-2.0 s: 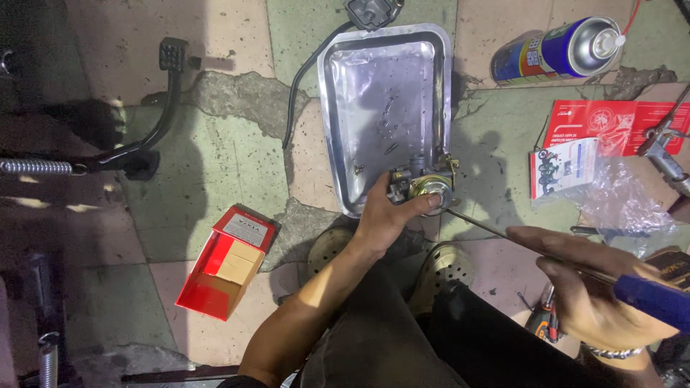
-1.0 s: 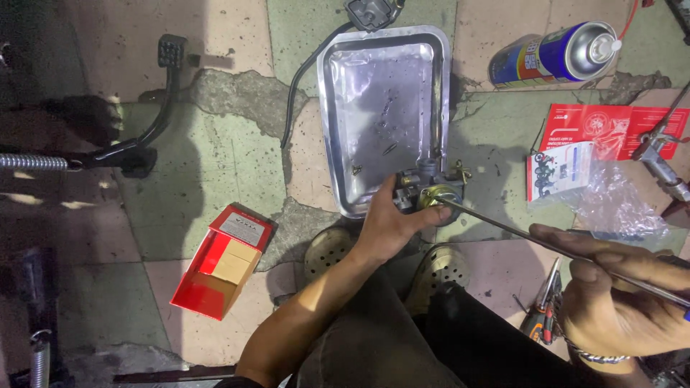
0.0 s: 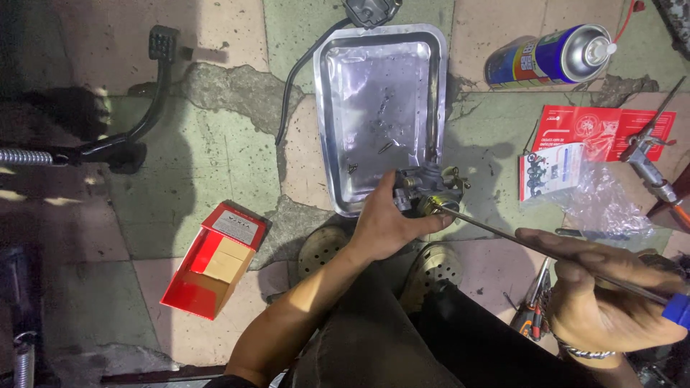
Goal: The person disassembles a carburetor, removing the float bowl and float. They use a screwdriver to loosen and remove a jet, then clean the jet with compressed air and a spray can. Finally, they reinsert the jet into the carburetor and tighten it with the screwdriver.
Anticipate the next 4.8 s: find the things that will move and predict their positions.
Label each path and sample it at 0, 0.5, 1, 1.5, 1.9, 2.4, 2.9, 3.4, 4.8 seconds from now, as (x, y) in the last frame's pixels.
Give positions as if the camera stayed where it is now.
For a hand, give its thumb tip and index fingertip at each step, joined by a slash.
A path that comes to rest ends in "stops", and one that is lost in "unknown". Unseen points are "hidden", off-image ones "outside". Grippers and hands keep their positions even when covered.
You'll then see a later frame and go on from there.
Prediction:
long blue-handled screwdriver: (571, 263) (573, 242) (574, 238) (568, 279) (559, 295) (542, 299) (558, 272) (542, 290) (534, 288)
right hand: (573, 252)/(602, 272) (601, 242)/(615, 248) (605, 239)/(619, 243) (554, 291)/(534, 239) (551, 304)/(543, 268) (537, 326)/(517, 285) (542, 264)/(532, 225) (529, 311)/(530, 268) (529, 309)/(524, 282)

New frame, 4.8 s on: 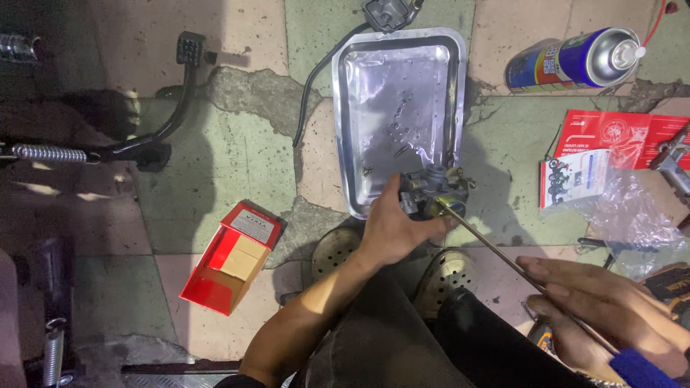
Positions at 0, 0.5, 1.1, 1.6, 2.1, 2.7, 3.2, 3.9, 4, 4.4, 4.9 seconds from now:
metal carburetor: (434, 193) (370, 157) (371, 142) (372, 143) (373, 139) (372, 146) (369, 153) (357, 145) stops
long blue-handled screwdriver: (552, 297) (539, 265) (480, 240) (481, 237) (486, 249) (484, 254) (470, 262) (488, 245) stops
left hand: (454, 223)/(404, 176) (396, 185)/(353, 143) (396, 171)/(350, 120) (399, 171)/(347, 119) (400, 174)/(347, 116) (397, 182)/(346, 121) (392, 192)/(343, 134) (364, 170)/(317, 135) (368, 171)/(324, 131) (370, 173)/(316, 134) (372, 175)/(313, 138)
right hand: (546, 319)/(541, 291) (564, 360)/(566, 351) (520, 288)/(510, 259) (529, 286)/(528, 255) (542, 296)/(514, 286) (542, 313)/(517, 295) (521, 308)/(511, 296) (539, 298)/(543, 281) (540, 296)/(542, 278) (542, 297)/(546, 281) (544, 294)/(552, 275)

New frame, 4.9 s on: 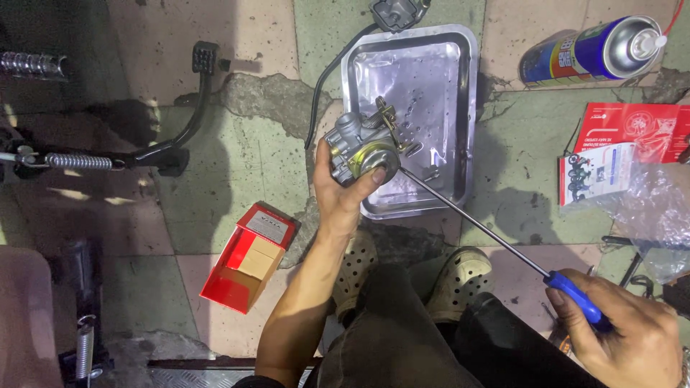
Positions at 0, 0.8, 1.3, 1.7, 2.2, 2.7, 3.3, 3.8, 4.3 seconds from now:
metal carburetor: (364, 145) (358, 143) (353, 150) (357, 153) (367, 159) (367, 152) (371, 153) (366, 150) (455, 201)
long blue-handled screwdriver: (501, 244) (499, 242) (487, 237) (481, 250) (485, 264) (487, 249) (484, 242) (502, 250) (464, 249)
left hand: (375, 174)/(319, 139) (391, 172)/(334, 119) (382, 180)/(329, 128) (383, 185)/(332, 130) (388, 190)/(344, 137) (389, 180)/(347, 133) (392, 181)/(352, 135) (388, 177)/(340, 130) (474, 247)/(437, 164)
right hand: (555, 292)/(564, 273) (545, 296)/(551, 282) (540, 292)/(546, 272) (531, 303)/(535, 281) (530, 305)/(521, 300) (541, 296)/(548, 277) (544, 285)/(552, 274) (560, 304)/(562, 267) (533, 295)/(531, 266)

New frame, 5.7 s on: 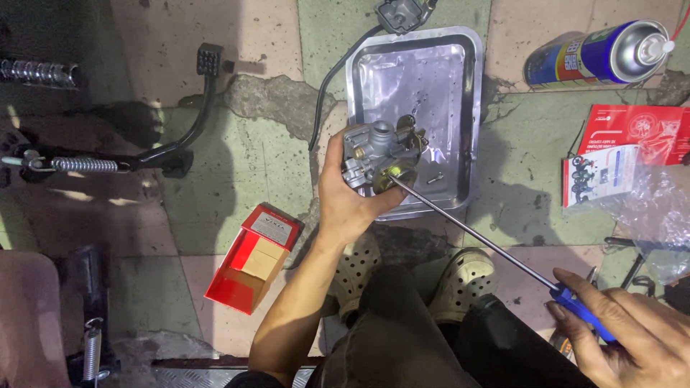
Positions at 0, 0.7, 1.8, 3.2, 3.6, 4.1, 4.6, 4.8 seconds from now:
metal carburetor: (382, 154) (376, 152) (380, 156) (298, 62) (291, 52) (289, 58) stops
long blue-handled screwdriver: (502, 252) (494, 251) (486, 262) (520, 184) (515, 181) (521, 174) (543, 179) (543, 179)
left hand: (403, 187)/(362, 128) (403, 180)/(347, 125) (399, 190)/(349, 131) (321, 82)/(286, 47) (315, 88)/(282, 42) (417, 144)/(414, 138) (427, 146)/(433, 148) (428, 140)/(432, 138)
right hand: (558, 294)/(557, 269) (542, 302)/(540, 272) (526, 309)/(518, 291) (519, 234)/(531, 215) (516, 222)/(528, 207) (514, 220)/(547, 204) (568, 87)/outside (646, 51)/(680, 22)

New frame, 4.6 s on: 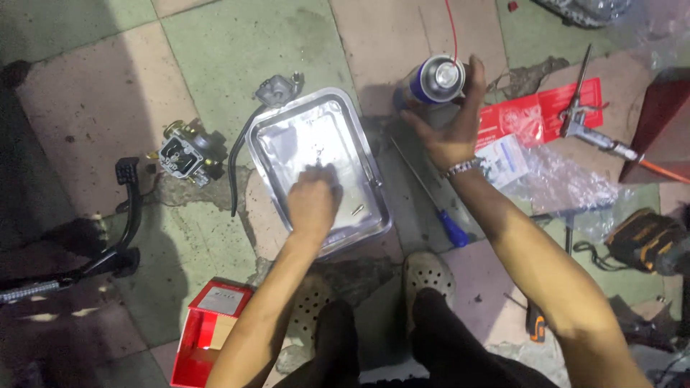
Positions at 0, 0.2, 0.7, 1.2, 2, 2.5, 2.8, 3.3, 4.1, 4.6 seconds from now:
blue spray can with red straw: (430, 85) (431, 82) (459, 203) (444, 248) (424, 251) (414, 249) (402, 251) stops
small brass jet: (331, 191) (331, 191) hidden hidden (351, 188) (345, 191) (344, 187) (342, 182) stops
left hand: (327, 187)/(332, 187) (320, 184)/(322, 182) (335, 191)/(332, 188) (331, 177)/(326, 170) (354, 190)/(355, 186) (343, 190)/(343, 191) (342, 186)/(341, 190) (342, 180)/(339, 178) stops
right hand: (404, 115)/(474, 61) (446, 76)/(463, 48) (443, 208)/(494, 154) (424, 249)/(463, 199) (400, 261)/(416, 217) (393, 262)/(394, 224) (384, 264)/(375, 230) (379, 270)/(376, 233) (381, 268)/(381, 240) (381, 265)/(382, 238)

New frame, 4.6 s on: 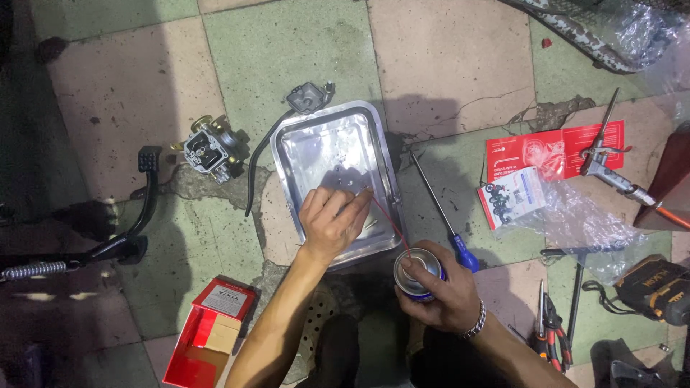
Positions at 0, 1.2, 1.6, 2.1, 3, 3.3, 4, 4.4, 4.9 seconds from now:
blue spray can with red straw: (418, 276) (425, 271) (425, 270) (454, 261) (488, 159) stops
air blow gun with orange hose: (596, 166) (596, 166) (596, 166) (596, 166) (596, 166) (596, 166) outside (534, 330) (597, 333)
left hand: (369, 191)/(369, 193) (371, 198)/(371, 190) (370, 194)/(370, 190) (357, 192)/(357, 196) (368, 197)/(364, 192) (383, 206)/(378, 200) (396, 214)/(398, 208) (423, 213)/(427, 199) (503, 189)/(519, 175)
right hand: (398, 287)/(405, 260) (401, 283)/(413, 256) (402, 282)/(412, 253) (431, 265)/(465, 225) (557, 324)/(586, 309) (584, 275)/(612, 255) (650, 280)/(653, 248) (527, 352)/(519, 304) (582, 351)/(606, 310)

